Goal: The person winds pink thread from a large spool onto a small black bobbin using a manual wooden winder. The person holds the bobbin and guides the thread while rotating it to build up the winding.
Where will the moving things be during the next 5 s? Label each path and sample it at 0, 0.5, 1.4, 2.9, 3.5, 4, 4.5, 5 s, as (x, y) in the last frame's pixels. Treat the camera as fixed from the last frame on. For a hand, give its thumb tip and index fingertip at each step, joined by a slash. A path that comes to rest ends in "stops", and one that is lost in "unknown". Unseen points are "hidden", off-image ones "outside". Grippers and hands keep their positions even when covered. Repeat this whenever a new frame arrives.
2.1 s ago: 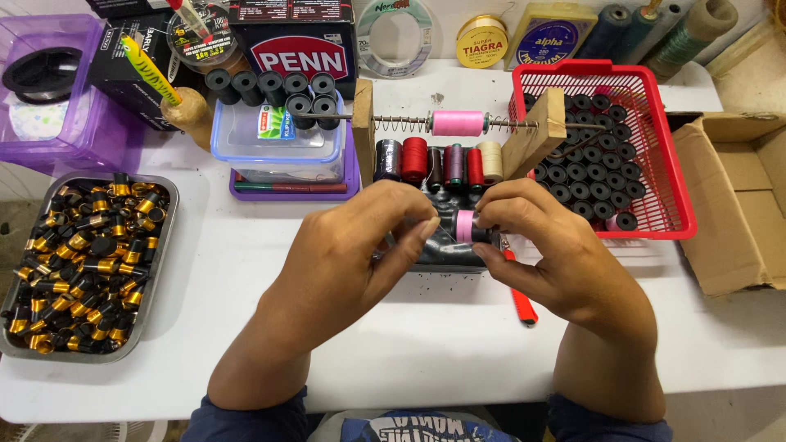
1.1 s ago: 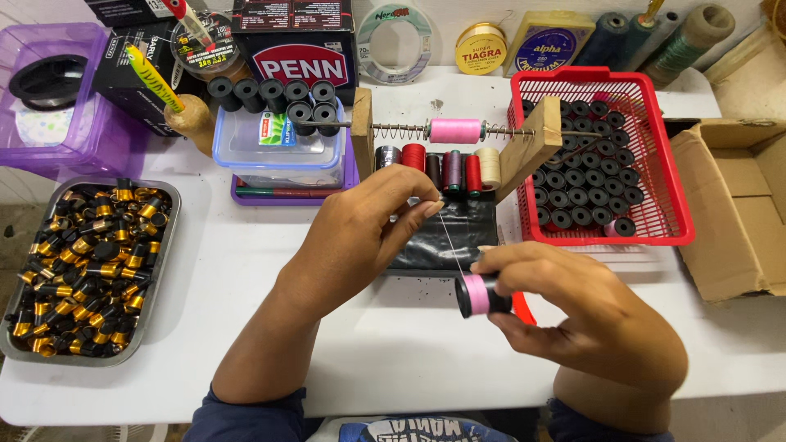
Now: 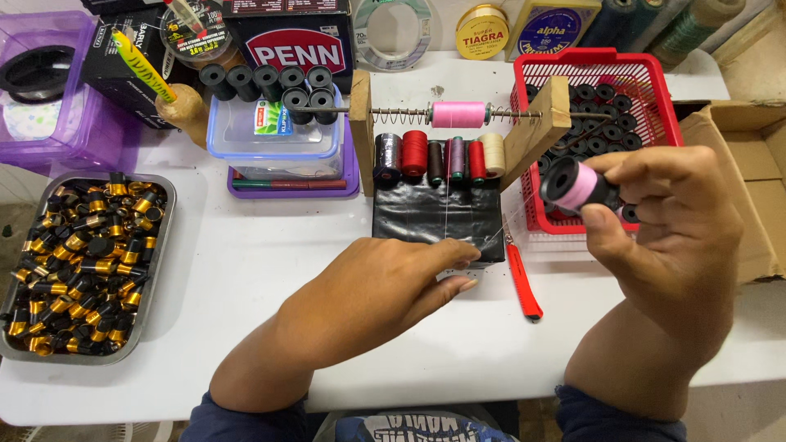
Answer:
small black bobbin with pink winding: (577, 187) (523, 196) (476, 277) (528, 188) (480, 208) (463, 242) (493, 332) (627, 235)
pink thread strand: (473, 260) (472, 268) (446, 224) (471, 280) (427, 219) (425, 219) (444, 245) (478, 253)
left hand: (465, 283)/(470, 259) (455, 287)/(456, 282) (438, 204)/(432, 205) (458, 302)/(459, 290) (439, 278)/(439, 275) (418, 215)/(434, 191) (434, 201)/(451, 185) (461, 276)/(474, 243)
right hand: (588, 208)/(626, 175) (530, 220)/(552, 184) (486, 306)/(487, 270) (542, 205)/(560, 170) (489, 228)/(497, 197) (471, 266)/(472, 235) (490, 346)/(495, 328) (659, 260)/(672, 210)

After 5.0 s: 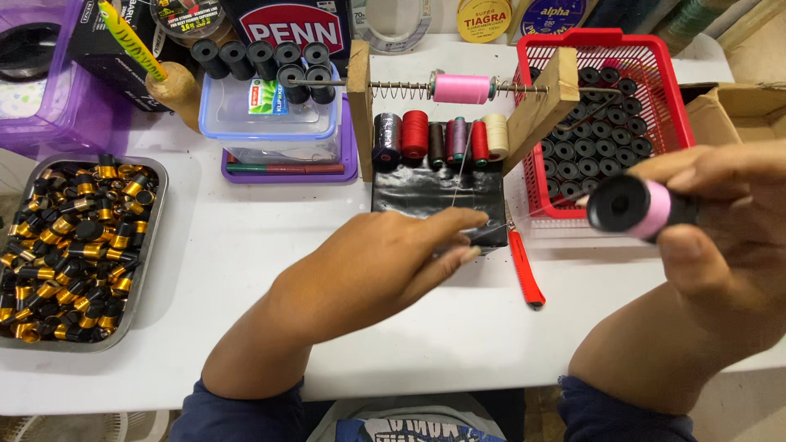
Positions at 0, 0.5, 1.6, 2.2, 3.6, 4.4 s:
small black bobbin with pink winding: (641, 209) (568, 157) (474, 246) (539, 316) (539, 176) (473, 232)
pink thread strand: (484, 231) (484, 253) (446, 202) (472, 229) (479, 265) (447, 205)
left hand: (466, 254)/(479, 222) (472, 297)/(475, 265) (442, 181)/(433, 183) (455, 208)/(449, 205) (469, 296)/(457, 289) (438, 208)/(433, 208)
right hand: (676, 233)/(690, 182) (587, 172)/(604, 137) (483, 273)/(479, 233) (545, 338)/(563, 309) (551, 194)/(569, 158) (481, 262)/(481, 217)

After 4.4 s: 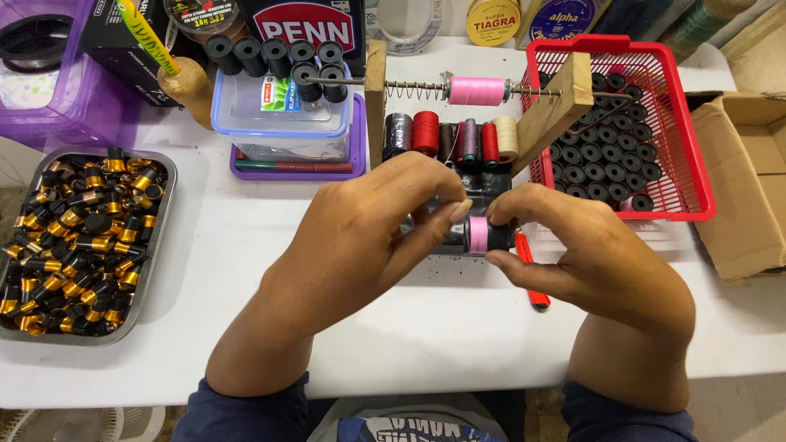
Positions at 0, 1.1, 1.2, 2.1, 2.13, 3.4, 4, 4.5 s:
small black bobbin with pink winding: (485, 235) (605, 259) (624, 248) (564, 175) (558, 177) (499, 268) (611, 292) (634, 179)
pink thread strand: (468, 206) (508, 223) (509, 223) (497, 265) (496, 265) (472, 216) (504, 219) (502, 232)
left hand: (459, 209)/(453, 209) (475, 216)/(470, 214) (472, 223)/(474, 219) (488, 306)/(481, 287) (486, 304)/(478, 288) (465, 193)/(460, 188) (475, 208)/(467, 210) (481, 286)/(491, 236)
right hand: (492, 264)/(494, 219) (625, 297)/(646, 230) (646, 279)/(675, 219) (578, 188)/(595, 156) (572, 189)/(589, 158) (501, 292)/(502, 260) (644, 327)/(652, 257) (673, 204)/(676, 152)

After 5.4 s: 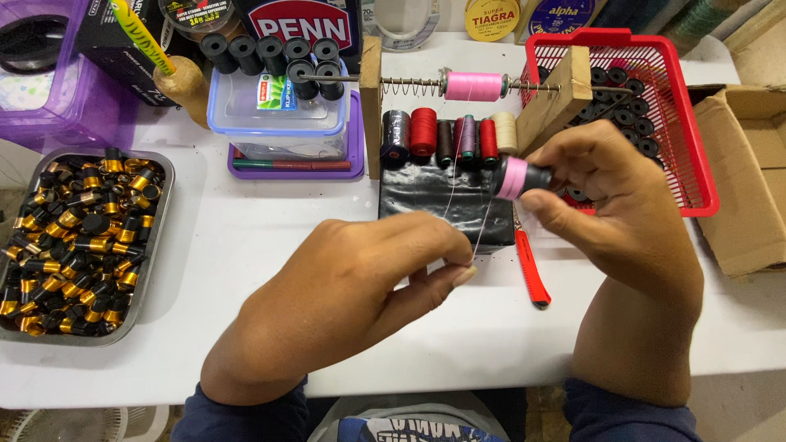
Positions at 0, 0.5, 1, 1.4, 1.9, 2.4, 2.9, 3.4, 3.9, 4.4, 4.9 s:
small black bobbin with pink winding: (521, 179) (484, 230) (483, 233) (486, 235) (522, 279) (619, 282) (663, 218) (666, 163) (621, 133) (543, 152) (489, 196)
pink thread strand: (475, 248) (459, 203) (457, 203) (456, 201) (476, 221) (499, 230) (533, 205) (521, 219) (503, 235) (481, 242) (447, 149)
left hand: (458, 270)/(459, 267) (446, 199)/(440, 203) (449, 192)/(440, 198) (450, 185)/(442, 186) (462, 198)/(452, 198) (508, 254)/(501, 224) (525, 296)/(514, 187) (519, 307)/(511, 207) (505, 304)/(489, 238) (458, 265)/(449, 263) (444, 218)/(435, 218)
right hand: (526, 202)/(543, 161) (493, 256)/(486, 217) (489, 257)/(486, 221) (493, 258)/(485, 231) (538, 303)/(540, 273) (647, 320)/(661, 256) (691, 249)/(721, 194) (691, 191)/(718, 149) (630, 150)/(668, 118) (546, 170)/(566, 136) (490, 220)/(494, 186)

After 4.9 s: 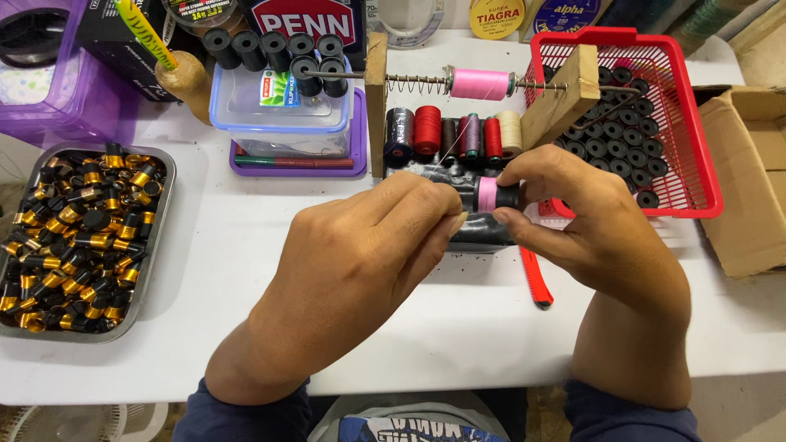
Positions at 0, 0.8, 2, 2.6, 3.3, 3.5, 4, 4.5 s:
small black bobbin with pink winding: (495, 195) (495, 222) (568, 136) (565, 148) (583, 163) stops
pink thread strand: (457, 147) (469, 195) (501, 195) (507, 214) (500, 227) (501, 240) (504, 249) (503, 254)
left hand: (453, 218)/(443, 218) (453, 163)/(448, 161) (513, 222)/(528, 135) (522, 240)/(533, 144) (530, 264)/(544, 158) (534, 273)/(546, 155) (536, 279)/(542, 155) (535, 281)/(541, 154)
right hand: (496, 220)/(501, 186) (501, 239)/(495, 210) (581, 140)/(572, 115) (562, 159)/(561, 122) (564, 184)/(579, 133) (569, 188)/(593, 150) (572, 178)/(585, 154) (558, 196)/(584, 163)

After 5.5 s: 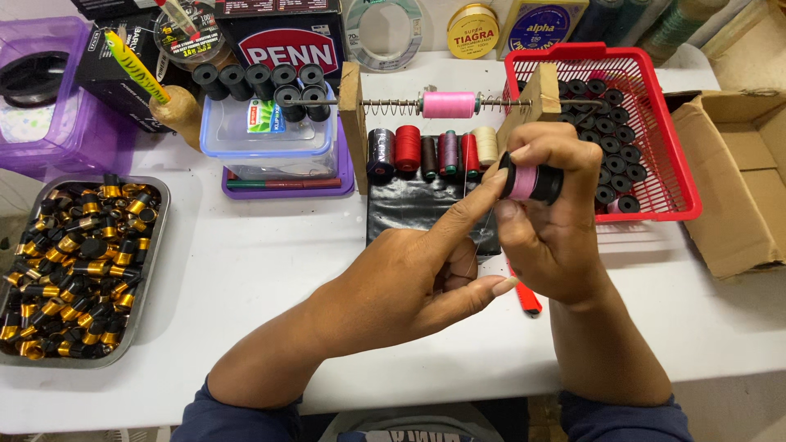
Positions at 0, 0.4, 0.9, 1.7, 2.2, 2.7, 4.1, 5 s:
small black bobbin with pink winding: (531, 179) (536, 184) (552, 168) (502, 192) (482, 217) (482, 231) (484, 233) (481, 241)
pink thread strand: (468, 264) (469, 264) (472, 249) (469, 215) (458, 205) (460, 210) (465, 213) (461, 206)
left hand: (500, 290)/(497, 169) (502, 296)/(498, 174) (495, 282)/(493, 174) (447, 228)/(449, 226) (441, 202)/(446, 201) (450, 199)/(451, 198) (456, 213)/(458, 209) (451, 192)/(451, 190)
right hand: (506, 199)/(530, 162) (523, 203)/(534, 167) (540, 182)/(556, 140) (499, 202)/(495, 173) (475, 244)/(473, 203) (474, 254)/(470, 220) (475, 256)/(463, 217) (479, 275)/(481, 218)

